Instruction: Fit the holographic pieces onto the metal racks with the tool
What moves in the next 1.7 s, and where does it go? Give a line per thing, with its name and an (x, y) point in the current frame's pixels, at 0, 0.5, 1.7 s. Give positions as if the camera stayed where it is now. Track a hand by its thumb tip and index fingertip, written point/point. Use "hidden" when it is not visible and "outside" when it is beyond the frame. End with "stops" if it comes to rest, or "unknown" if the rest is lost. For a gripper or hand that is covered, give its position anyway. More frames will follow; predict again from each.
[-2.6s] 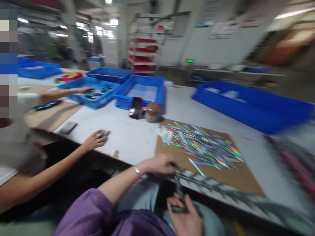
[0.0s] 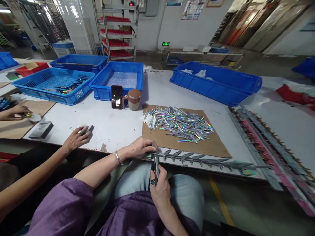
right hand: (152, 171)/(156, 165) (151, 172)/(157, 167) (161, 167)/(153, 174)

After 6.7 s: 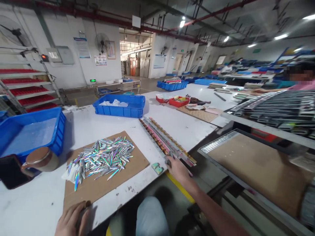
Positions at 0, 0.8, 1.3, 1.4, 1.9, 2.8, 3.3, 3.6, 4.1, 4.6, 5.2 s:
L-shaped metal socket wrench: (168, 163) (190, 201) outside outside outside (156, 220) (162, 208) (156, 196) (165, 185) (163, 185) (167, 187)
long metal clamp rack: (160, 146) (126, 204) (129, 197) (127, 198) (132, 197) (129, 198) (129, 198) (129, 198) (125, 198) (124, 196) (122, 199)
holographic fish-shaped piece: hidden hidden hidden hidden hidden hidden hidden (144, 164) (162, 165) (162, 165) (160, 166)
left hand: (88, 214)/(86, 205) (107, 203)/(106, 203) (127, 204)/(118, 199) (127, 204)/(118, 200) (133, 205)/(122, 201) (118, 177)/(116, 175) (121, 170)/(123, 172) (146, 168)/(142, 163) (155, 165)/(154, 166) (159, 168)/(157, 171) (158, 169)/(156, 173)
right hand: (169, 163)/(166, 158) (184, 204)/(178, 196) (142, 231)/(137, 231) (142, 229)/(137, 231) (140, 233)/(138, 230) unknown

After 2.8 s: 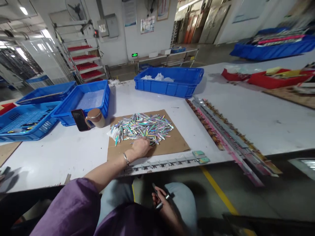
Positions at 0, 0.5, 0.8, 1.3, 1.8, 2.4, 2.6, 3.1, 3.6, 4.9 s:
L-shaped metal socket wrench: (182, 194) (194, 188) (189, 176) (205, 171) (202, 170) (206, 173) (203, 173) (204, 172) (210, 187) (197, 180)
long metal clamp rack: (160, 165) (160, 165) (160, 165) (156, 163) (155, 161) (152, 163) (152, 163) (154, 163) (159, 163) (159, 163)
holographic fish-shaped piece: hidden hidden (187, 140) (211, 149) (211, 149) (207, 149) (206, 150) (202, 151) stops
left hand: (149, 146)/(147, 144) (155, 141)/(156, 143) (186, 146)/(181, 140) (196, 148)/(195, 149) (201, 152)/(197, 154) (200, 153)/(195, 156) (198, 155)/(195, 155) (197, 156)/(194, 156) (160, 134)/(162, 136) (160, 140)/(163, 142)

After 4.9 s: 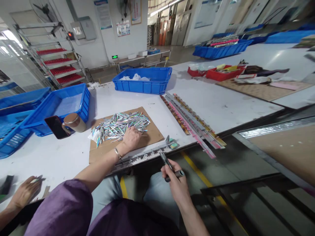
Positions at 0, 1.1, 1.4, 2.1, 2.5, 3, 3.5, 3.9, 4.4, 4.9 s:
L-shaped metal socket wrench: (169, 165) (167, 161) (168, 162) (166, 162) (168, 173) (161, 164) (159, 166) (158, 165) (158, 163) (160, 170)
holographic fish-shaped piece: hidden hidden hidden hidden hidden (142, 138) (149, 142) (153, 144) stops
left hand: (138, 136)/(141, 138) (163, 146)/(161, 149) (163, 145)/(161, 148) (158, 146)/(158, 145) (141, 132)/(143, 130) (148, 139)/(146, 141) (152, 146)/(151, 148) (154, 149)/(153, 150) (155, 148)/(153, 151) (143, 136)/(145, 137)
right hand: (166, 165)/(166, 160) (172, 160)/(166, 163) (169, 165)/(167, 159) (171, 162)/(170, 167) (169, 171)/(167, 169) (157, 164)/(157, 160) (157, 168)/(158, 161) (161, 161)/(151, 166) (157, 165)/(157, 160) (162, 167)/(160, 169)

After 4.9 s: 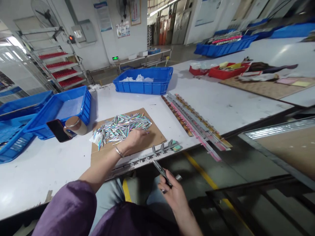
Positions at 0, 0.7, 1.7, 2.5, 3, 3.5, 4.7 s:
L-shaped metal socket wrench: (163, 173) (158, 173) (153, 171) (155, 169) (157, 170) (155, 176) (146, 172)
left hand: (144, 138)/(147, 139) (132, 141)/(133, 141) (149, 152)/(147, 155) (148, 152)/(146, 155) (149, 154)/(147, 157) (122, 132)/(124, 133) (141, 156)/(140, 158)
right hand: (165, 171)/(163, 172) (156, 172)/(155, 169) (149, 172)/(151, 165) (154, 171)/(152, 165) (153, 171)/(153, 169) (157, 176)/(155, 174) (150, 170)/(143, 172)

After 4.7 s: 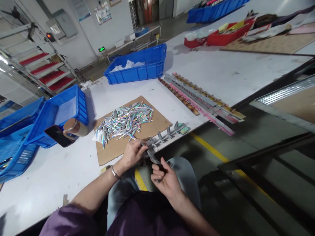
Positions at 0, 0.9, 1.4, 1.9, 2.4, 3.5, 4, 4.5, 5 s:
L-shaped metal socket wrench: (156, 161) (157, 163) (159, 172) (149, 166) (147, 170) (152, 167) (147, 163) (153, 169) (149, 169)
holographic fish-shaped piece: hidden hidden (129, 133) (130, 145) (137, 149) (137, 149) (137, 149) (138, 150) (138, 152)
left hand: (148, 147)/(147, 148) (147, 149)/(147, 151) (129, 140)/(127, 137) (134, 148)/(134, 149) (137, 152)/(139, 153) (138, 153)/(139, 153) (138, 152)/(139, 153) (138, 153)/(139, 154) (138, 156)/(139, 156)
right hand: (160, 159)/(154, 162) (161, 159)/(160, 167) (160, 169)/(158, 170) (147, 167)/(147, 165) (145, 173)/(145, 165) (150, 168)/(149, 167) (154, 170)/(146, 164) (150, 169)/(148, 165) (151, 167)/(150, 169)

